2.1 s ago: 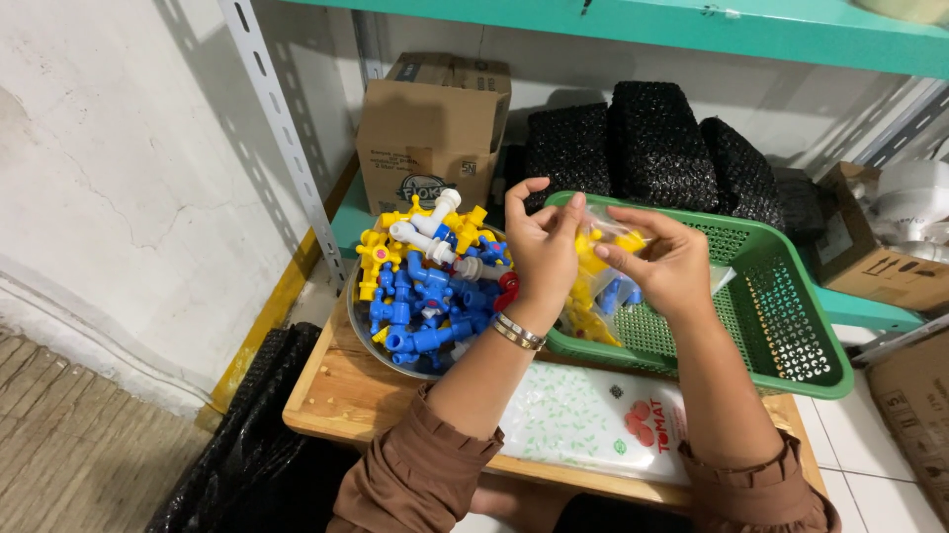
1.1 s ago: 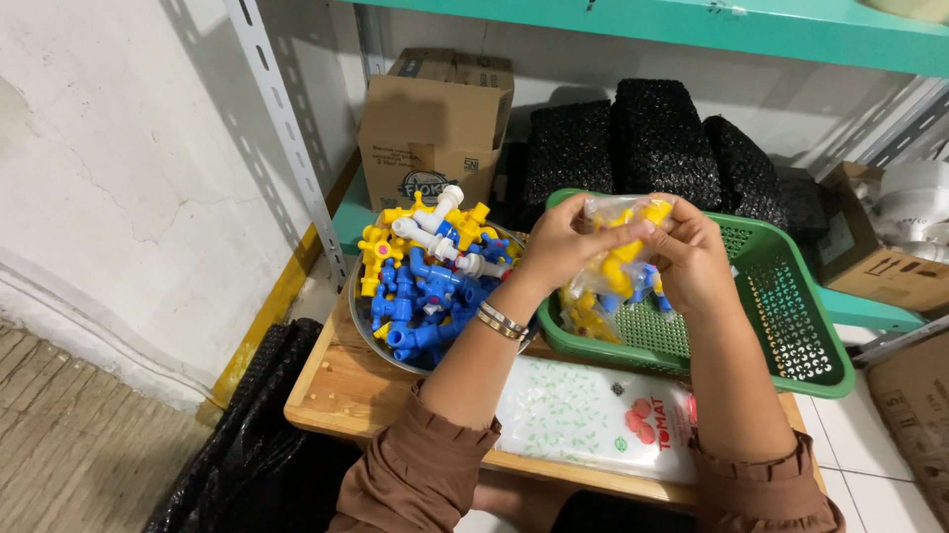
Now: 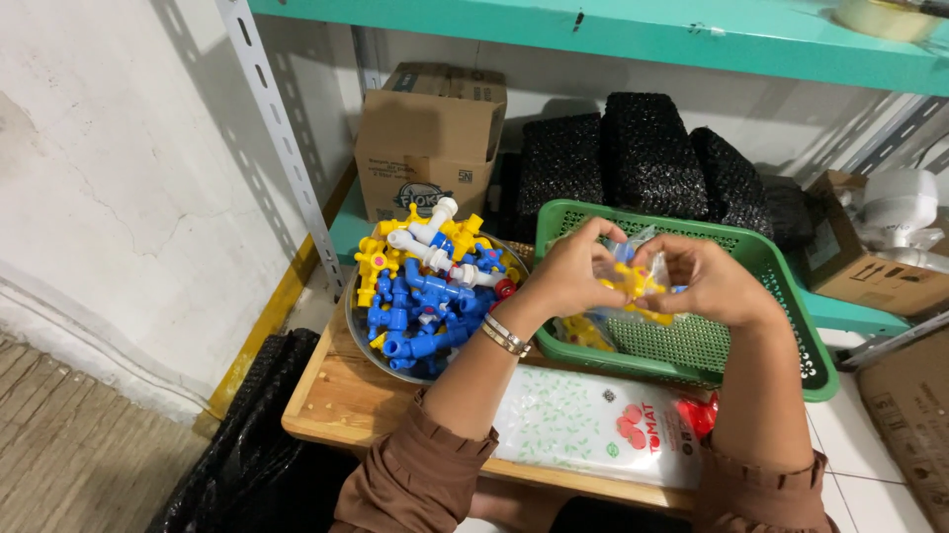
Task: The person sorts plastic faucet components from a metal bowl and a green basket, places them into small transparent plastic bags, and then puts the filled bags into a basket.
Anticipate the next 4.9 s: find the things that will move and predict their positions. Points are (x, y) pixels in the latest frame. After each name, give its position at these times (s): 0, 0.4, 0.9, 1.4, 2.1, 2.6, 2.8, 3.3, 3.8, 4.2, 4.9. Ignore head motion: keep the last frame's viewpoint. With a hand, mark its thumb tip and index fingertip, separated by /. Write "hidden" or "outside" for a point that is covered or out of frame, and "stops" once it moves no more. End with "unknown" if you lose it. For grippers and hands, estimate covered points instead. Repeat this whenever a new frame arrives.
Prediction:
yellow faucet in clear bag: (638, 284) (646, 283) (740, 260) (713, 269) (691, 294) (688, 293) (687, 298) (686, 294) (698, 289) (715, 281) (715, 281)
left hand: (622, 300)/(624, 238) (643, 300)/(627, 226) (708, 308)/(707, 280) (684, 277)/(683, 277) (672, 274)/(674, 278) (668, 280)/(671, 276) (677, 292)/(684, 277) (675, 290)/(685, 279) (639, 279)/(647, 272) (553, 307)/(561, 303) (487, 404)/(490, 407)
right hand: (638, 312)/(632, 266) (656, 298)/(657, 274) (743, 261)/(770, 260) (708, 272)/(728, 266) (691, 297)/(710, 292) (695, 291)/(711, 285) (699, 290)/(706, 283) (695, 289)/(703, 283) (649, 265)/(645, 248) (554, 311)/(543, 293) (500, 399)/(501, 406)

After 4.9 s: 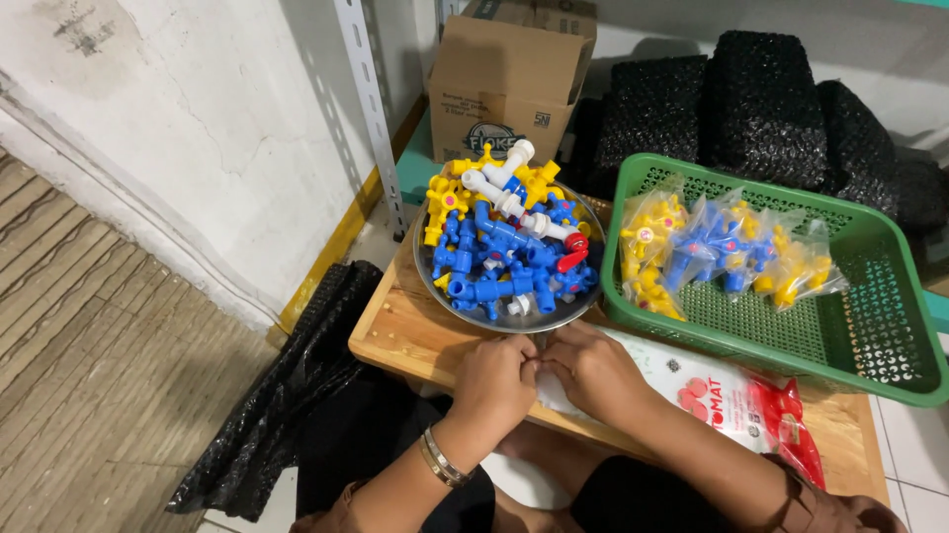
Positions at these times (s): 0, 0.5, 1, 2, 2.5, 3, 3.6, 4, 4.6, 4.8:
clear plastic bag: (552, 370) (567, 364) (600, 348) (671, 326) (661, 323) (668, 288) (648, 295) (658, 294) (662, 297) (672, 301)
left hand: (529, 362)/(532, 365) (540, 368)/(560, 348) (568, 368)/(580, 362) (565, 389)/(564, 332) (653, 328)/(693, 268) (713, 202)/(708, 205) (714, 232)/(717, 195) (712, 228)/(713, 227) (711, 224)/(694, 237) (697, 233)/(672, 241)
right hand: (543, 360)/(543, 366) (571, 354)/(569, 350) (639, 326)/(637, 325) (748, 268)/(746, 272) (726, 279)/(720, 277) (890, 241)/(740, 196) (718, 245)/(718, 229) (724, 238)/(728, 232) (727, 260)/(727, 284) (749, 264)/(743, 292)

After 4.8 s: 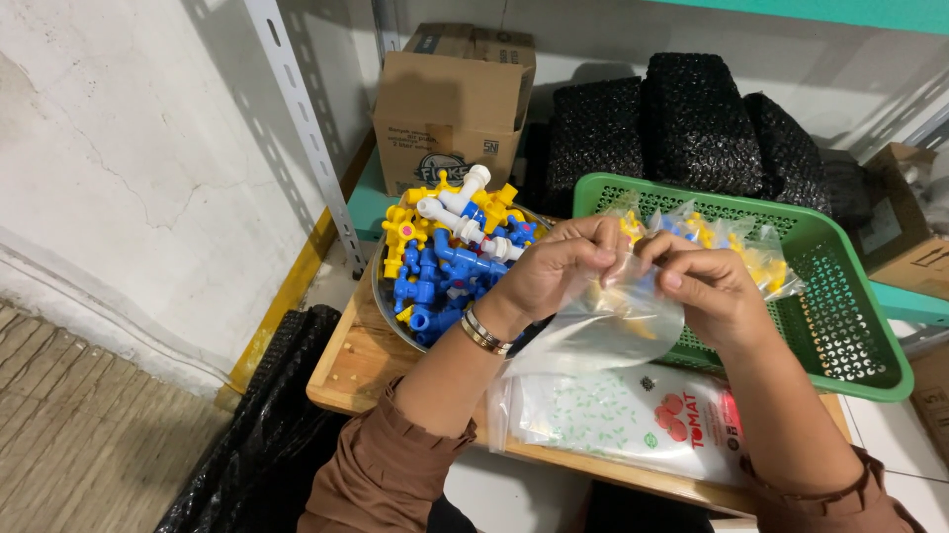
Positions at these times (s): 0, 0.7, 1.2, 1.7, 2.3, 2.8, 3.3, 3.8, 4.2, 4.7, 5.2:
clear plastic bag: (601, 318) (616, 316) (632, 318) (639, 325) (645, 334) (602, 297) (531, 274) (545, 284) (548, 301) (567, 334) (559, 337)
blue plastic faucet: (436, 320) (436, 320) (436, 320) (436, 320) (436, 320) (455, 320) (475, 320) (494, 320) (654, 217) (660, 224) (658, 256)
left hand: (610, 255)/(591, 263) (646, 283)/(628, 271) (639, 264)/(625, 274) (634, 267)/(614, 283) (631, 308)/(615, 309) (599, 240)/(576, 245) (520, 186)/(513, 188) (534, 193)/(531, 197) (564, 230)/(549, 244) (616, 273)/(616, 277) (605, 275)/(608, 275)
right hand: (665, 277)/(665, 303) (676, 265)/(673, 280) (669, 262)/(668, 274) (678, 268)/(679, 291) (653, 279)/(647, 286) (654, 255)/(652, 263) (524, 315)/(513, 304) (535, 320)/(527, 287) (701, 209)/(695, 195) (705, 220)/(701, 198) (704, 237)/(690, 221)

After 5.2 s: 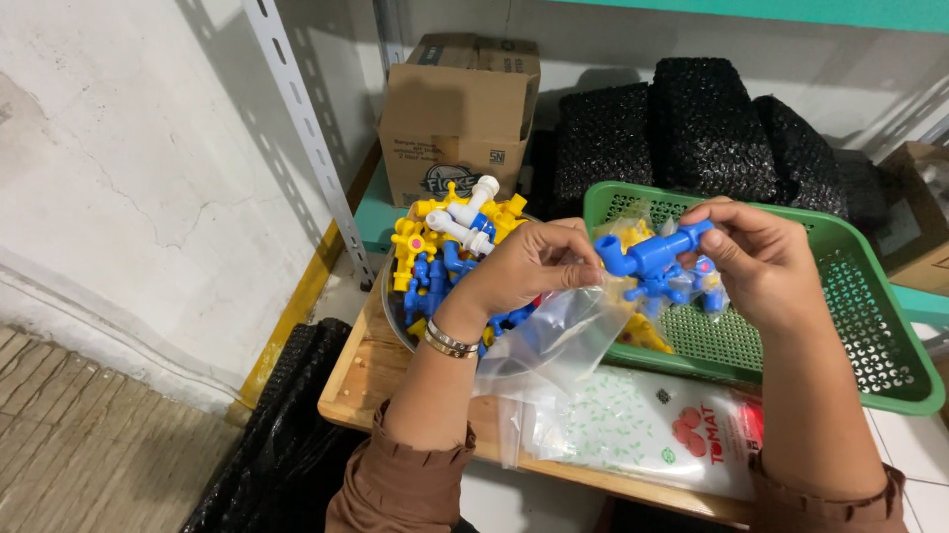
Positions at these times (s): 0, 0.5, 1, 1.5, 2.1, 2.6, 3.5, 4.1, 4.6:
clear plastic bag: (556, 341) (566, 347) (541, 367) (546, 389) (548, 370) (569, 357) (578, 341) (587, 332) (592, 328)
blue plastic faucet: (652, 258) (653, 292) (606, 321) (625, 326) (637, 315) (623, 331) (633, 300) (613, 309) (632, 283)
left hand: (600, 277)/(604, 277) (614, 303)/(605, 294) (628, 298)/(619, 293) (618, 276)/(598, 304) (605, 258)/(603, 275) (622, 270)/(627, 282) (609, 313)/(615, 324) (619, 285)/(634, 290) (616, 256)/(639, 257)
right hand: (700, 238)/(687, 222) (685, 267)/(668, 255) (643, 281)/(628, 262) (658, 295)/(654, 272) (672, 286)/(670, 261) (667, 300)/(659, 275) (659, 267)/(663, 256) (645, 287)/(644, 266) (680, 265)/(681, 241)

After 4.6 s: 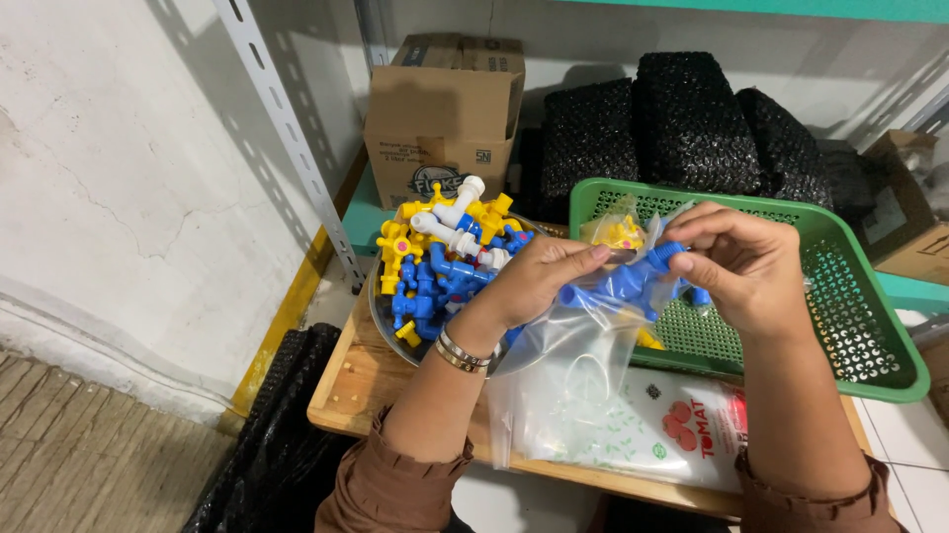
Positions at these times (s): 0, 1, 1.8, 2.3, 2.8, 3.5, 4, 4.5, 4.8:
clear plastic bag: (586, 329) (578, 320) (643, 296) (680, 274) (675, 283) (652, 242) (642, 281) (669, 283) (627, 232)
blue plastic faucet: (623, 283) (587, 302) (634, 331) (642, 305) (619, 301) (601, 239) (619, 300) (634, 300) (594, 267)
left hand: (607, 255)/(630, 256) (596, 235)/(625, 224) (642, 336)/(656, 258) (643, 339)/(674, 291) (613, 334)/(642, 295) (570, 218)/(572, 233) (624, 267)/(599, 261) (640, 273)/(643, 273) (578, 218)/(587, 227)
right hand: (671, 263)/(671, 238) (678, 288)/(620, 254) (708, 249)/(699, 242) (774, 218)/(773, 216) (803, 242)/(733, 178) (735, 209)/(734, 188) (714, 212)/(707, 223) (713, 220)/(728, 216) (676, 245)/(656, 200)

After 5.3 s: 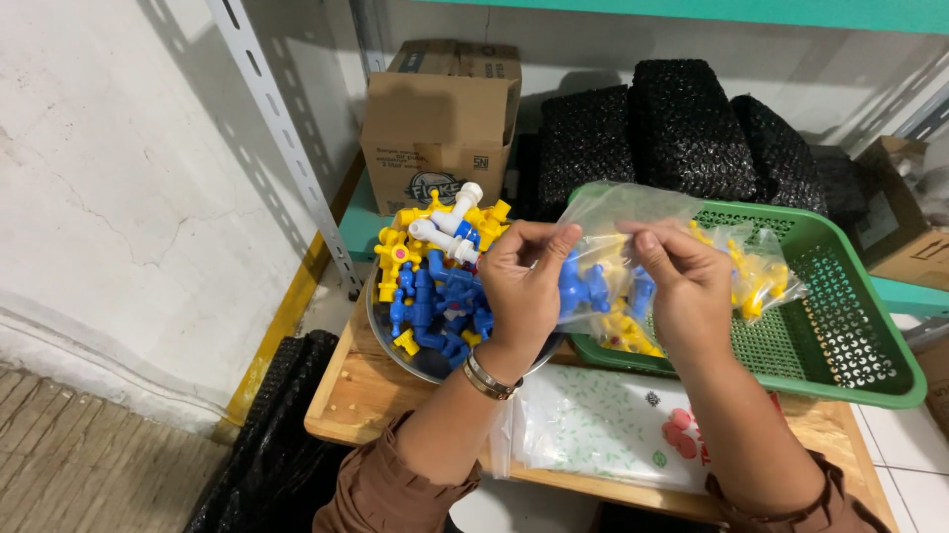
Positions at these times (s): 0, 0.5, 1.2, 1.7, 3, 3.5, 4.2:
clear plastic bag: (615, 249) (605, 250) (586, 236) (628, 216) (570, 247) (573, 286) (568, 286)
blue plastic faucet: (578, 286) (573, 286) (564, 285) (598, 273) (565, 284) (561, 283) (554, 280)
left hand: (579, 224)/(568, 234) (557, 219)/(554, 235) (535, 208)/(539, 216) (598, 225)/(586, 223) (530, 217)/(525, 203) (548, 209)/(536, 248) (526, 197)/(522, 236)
right hand: (638, 229)/(627, 225) (631, 234)/(619, 230) (611, 251)/(602, 239) (636, 235)/(641, 220) (620, 259)/(587, 242) (562, 312)/(577, 271) (552, 321)/(568, 281)

